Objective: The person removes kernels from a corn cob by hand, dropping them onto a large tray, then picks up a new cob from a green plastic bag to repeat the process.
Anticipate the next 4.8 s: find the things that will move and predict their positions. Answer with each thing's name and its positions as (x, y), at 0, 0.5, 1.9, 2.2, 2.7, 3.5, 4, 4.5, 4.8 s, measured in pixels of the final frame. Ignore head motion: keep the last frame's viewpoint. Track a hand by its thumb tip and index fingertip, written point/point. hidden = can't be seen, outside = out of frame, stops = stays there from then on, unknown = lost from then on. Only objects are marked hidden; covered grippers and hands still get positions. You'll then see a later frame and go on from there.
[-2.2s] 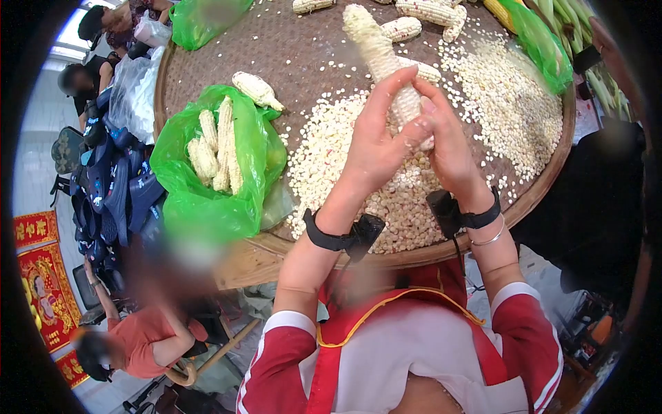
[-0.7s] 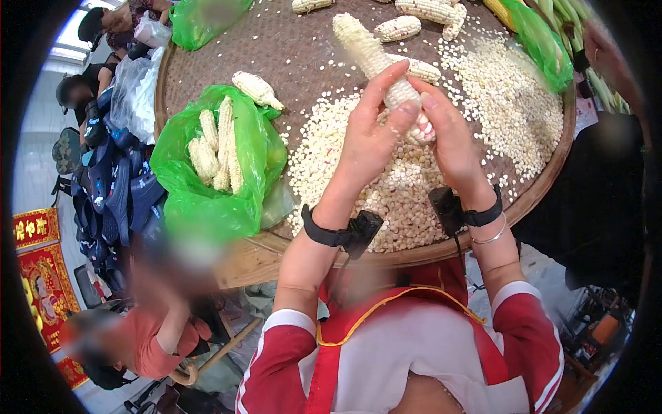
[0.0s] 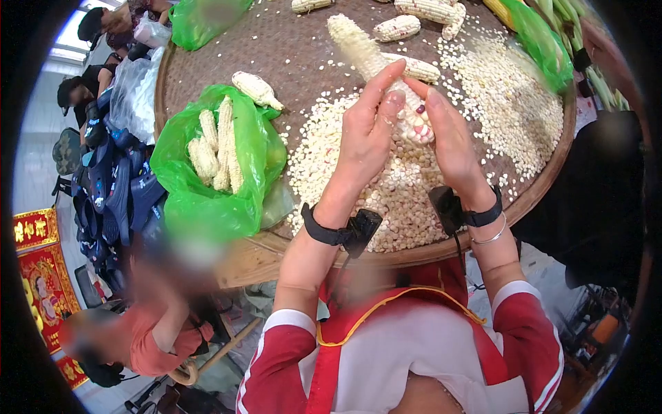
partly shelled white corn cob: (381, 76) (382, 77) (400, 79) (418, 94) (418, 93) (418, 92) (492, 111) (492, 147) (468, 138)
left hand: (403, 97)/(399, 66) (406, 98)/(395, 65) (362, 81)/(353, 59) (297, 137)/(297, 118) (343, 281)/(347, 270) (346, 289)/(341, 284) (367, 193)/(364, 166) (340, 219)/(359, 200) (352, 189)/(362, 172)
right hand: (437, 94)/(407, 81) (437, 96)/(407, 82) (444, 82)/(406, 86) (438, 92)/(402, 90) (425, 95)/(387, 99) (457, 109)/(411, 101) (529, 137)/(482, 125) (527, 176)/(486, 157) (503, 161)/(463, 153)

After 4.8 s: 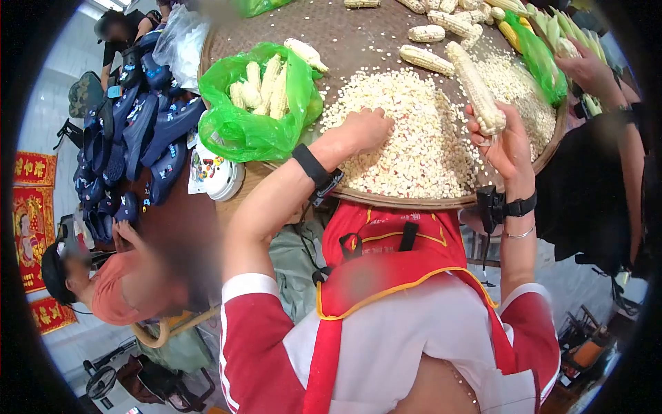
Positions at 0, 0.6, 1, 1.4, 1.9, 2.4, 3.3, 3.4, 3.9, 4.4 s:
partly shelled white corn cob: (475, 85) (429, 26) (404, 16) (417, 4) outside outside outside outside (430, 3) (432, 0)
left hand: (381, 134)/(390, 124) (371, 119)/(384, 104) (368, 111)/(383, 99) (352, 127)/(373, 117) (370, 98)/(374, 98) (401, 10)/(399, 12) (428, 5)/(440, 25) (426, 8)/(439, 26) (434, 10)/(446, 33) (438, 13)/(450, 35)
right hand: (499, 101)/(472, 96) (451, 33)/(430, 34) (419, 15)/(410, 24) (432, 4)/(419, 11) outside outside (447, 5)/(423, 13) (449, 6)/(422, 12) (456, 18)/(429, 24) (457, 16)/(433, 28)

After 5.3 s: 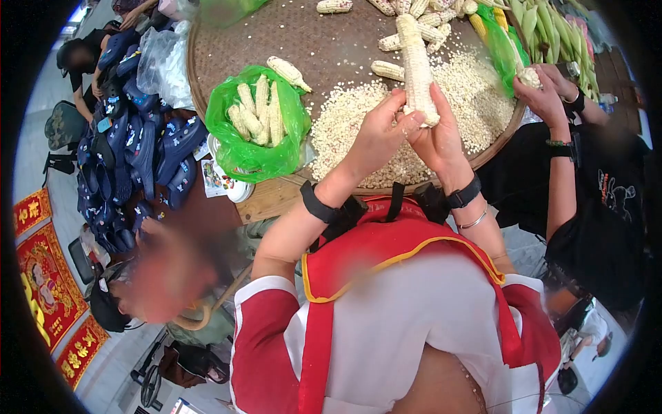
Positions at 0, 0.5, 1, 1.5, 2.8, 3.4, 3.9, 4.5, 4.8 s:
partly shelled white corn cob: (416, 68) (419, 69) (416, 68) (413, 75) (400, 76) (396, 77) (394, 84) (387, 99) (381, 101)
left hand: (419, 115)/(420, 94) (414, 107)/(417, 97) (414, 104)/(425, 105) (412, 116)/(405, 92) (400, 102)/(388, 70) (410, 111)/(386, 75) (399, 104)/(387, 75) (402, 119)/(406, 106) (399, 115)/(400, 104)
right hand: (437, 85)/(408, 83) (434, 89)/(412, 82) (433, 87)/(409, 85) (432, 86)/(406, 85) (415, 90)/(392, 92) (415, 94)/(393, 88) (411, 102)/(389, 105) (423, 93)/(394, 114) (413, 97)/(386, 119)

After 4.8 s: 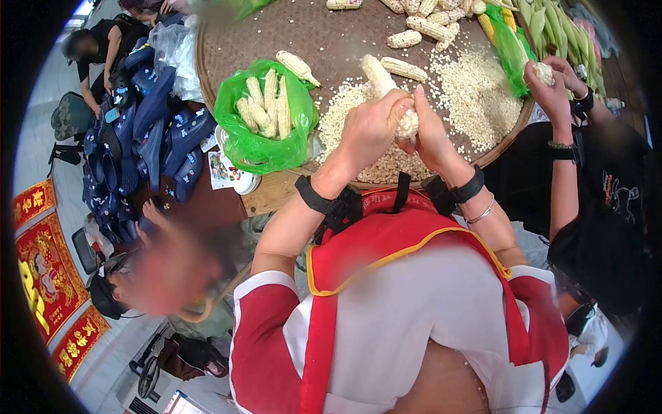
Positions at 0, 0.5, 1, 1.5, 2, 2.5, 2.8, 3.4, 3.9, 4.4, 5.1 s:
partly shelled white corn cob: (389, 93) (391, 91) (389, 95) (393, 84) (390, 85) (387, 84) (394, 76) (384, 90) (408, 72) stops
left hand: (406, 107)/(407, 96) (408, 121)/(408, 96) (404, 111)/(407, 102) (406, 121)/(405, 102) (402, 123)/(400, 118) (399, 125)/(395, 116) (398, 120)/(388, 101) (393, 130)/(388, 120) (377, 128)/(379, 123) (401, 115)/(398, 101) (405, 111)/(396, 96)
right hand: (420, 90)/(393, 111) (412, 97)/(394, 106) (411, 101)/(393, 109) (411, 85)/(393, 94) (406, 90)/(387, 93) (406, 96)/(386, 98) (406, 91)/(391, 81) (398, 105)/(385, 106) (406, 95)/(397, 88) (430, 80)/(398, 83) (431, 75)/(396, 83)

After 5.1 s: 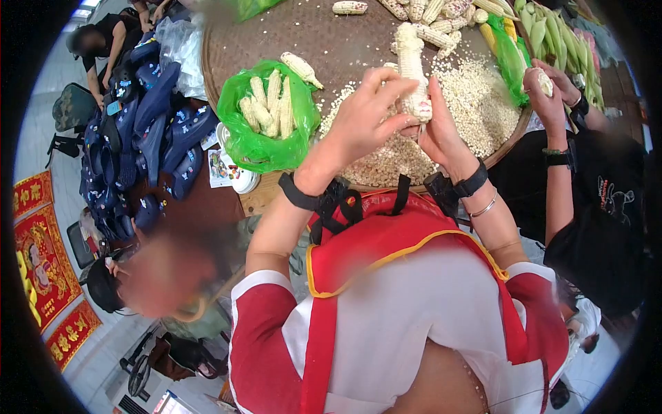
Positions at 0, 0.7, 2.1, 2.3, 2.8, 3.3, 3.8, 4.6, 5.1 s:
partly shelled white corn cob: (413, 72) (421, 68) (394, 63) (391, 61) (385, 68) (385, 71) (387, 73) (395, 73) (398, 70)
left hand: (409, 111)/(401, 97) (408, 130)/(400, 125) (390, 97)/(386, 68) (394, 109)/(394, 89) (393, 111)/(393, 107) (394, 110)/(392, 103) (386, 113)/(386, 105) (394, 97)/(393, 96) (408, 101)/(401, 98)
right hand: (434, 79)/(400, 85) (435, 68)/(402, 71) (421, 73)/(391, 83) (424, 70)/(393, 76) (411, 78)/(389, 95) (407, 80)/(390, 95) (410, 85)/(392, 98) (414, 80)/(390, 93) (415, 84)/(396, 92)

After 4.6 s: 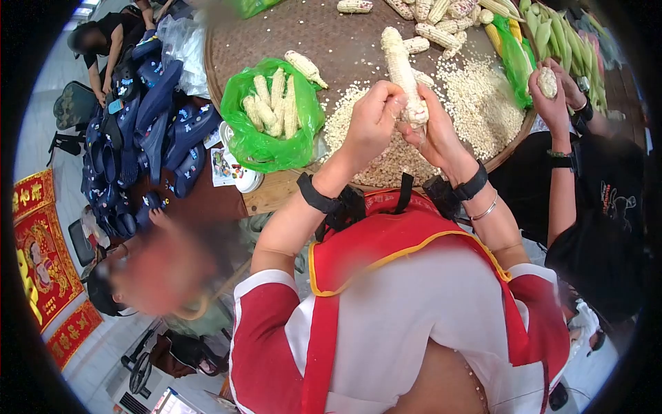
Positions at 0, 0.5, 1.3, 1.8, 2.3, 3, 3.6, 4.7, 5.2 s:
partly shelled white corn cob: (403, 76) (407, 73) (414, 72) (413, 66) (411, 64) (422, 55) (415, 62) (415, 56) (413, 56)
left hand: (402, 100)/(401, 99) (416, 105)/(409, 102) (420, 104)/(422, 94) (418, 105)/(420, 93) (413, 108)/(412, 102) (415, 113)/(414, 103) (414, 112)/(413, 104) (413, 112)/(405, 95) (415, 97)/(404, 75)
right hand: (422, 83)/(398, 95) (423, 87)/(403, 94) (430, 79)/(406, 88) (433, 71)/(407, 82) (426, 72)/(407, 82) (437, 68)/(416, 65) (428, 74)/(407, 72) (422, 75)/(410, 74) (418, 75)/(407, 72)

